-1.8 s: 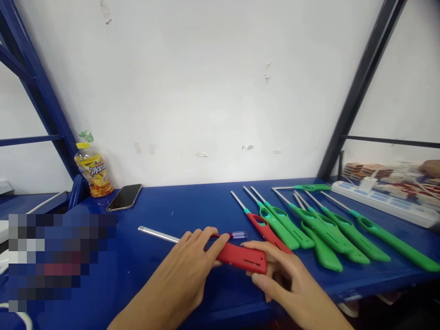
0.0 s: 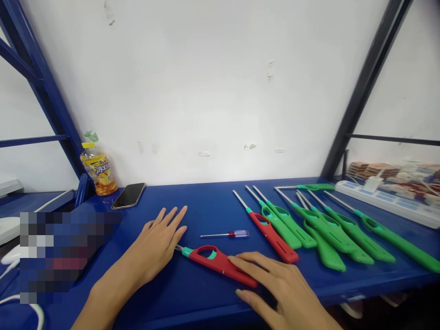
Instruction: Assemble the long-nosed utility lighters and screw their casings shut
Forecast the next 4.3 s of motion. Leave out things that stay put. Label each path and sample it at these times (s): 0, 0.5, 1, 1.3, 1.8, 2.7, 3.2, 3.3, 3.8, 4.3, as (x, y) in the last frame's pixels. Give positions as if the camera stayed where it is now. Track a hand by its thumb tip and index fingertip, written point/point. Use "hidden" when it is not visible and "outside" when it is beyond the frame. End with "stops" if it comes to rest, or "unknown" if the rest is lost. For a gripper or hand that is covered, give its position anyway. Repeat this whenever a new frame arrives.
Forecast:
small screwdriver with purple and red handle: (227, 235) (227, 235) (227, 235) (225, 235) (220, 216) (232, 216) (230, 217) (230, 218) (235, 232) (253, 253)
left hand: (180, 229)/(184, 209) (173, 232)/(190, 217) (175, 233)/(192, 225) (184, 226)/(200, 217) (196, 223)/(208, 218) (210, 236)/(220, 235) (211, 236)/(223, 236) (211, 236)/(222, 236) (223, 250)/(237, 238) (248, 269)/(255, 278)
right hand: (240, 293)/(229, 261) (239, 292)/(228, 262) (243, 268)/(224, 256) (235, 234)/(229, 228) (234, 216)/(226, 214) (246, 194)/(241, 196) (247, 195)/(239, 198) (246, 197)/(238, 200) (241, 210)/(239, 213) (247, 233)/(246, 241)

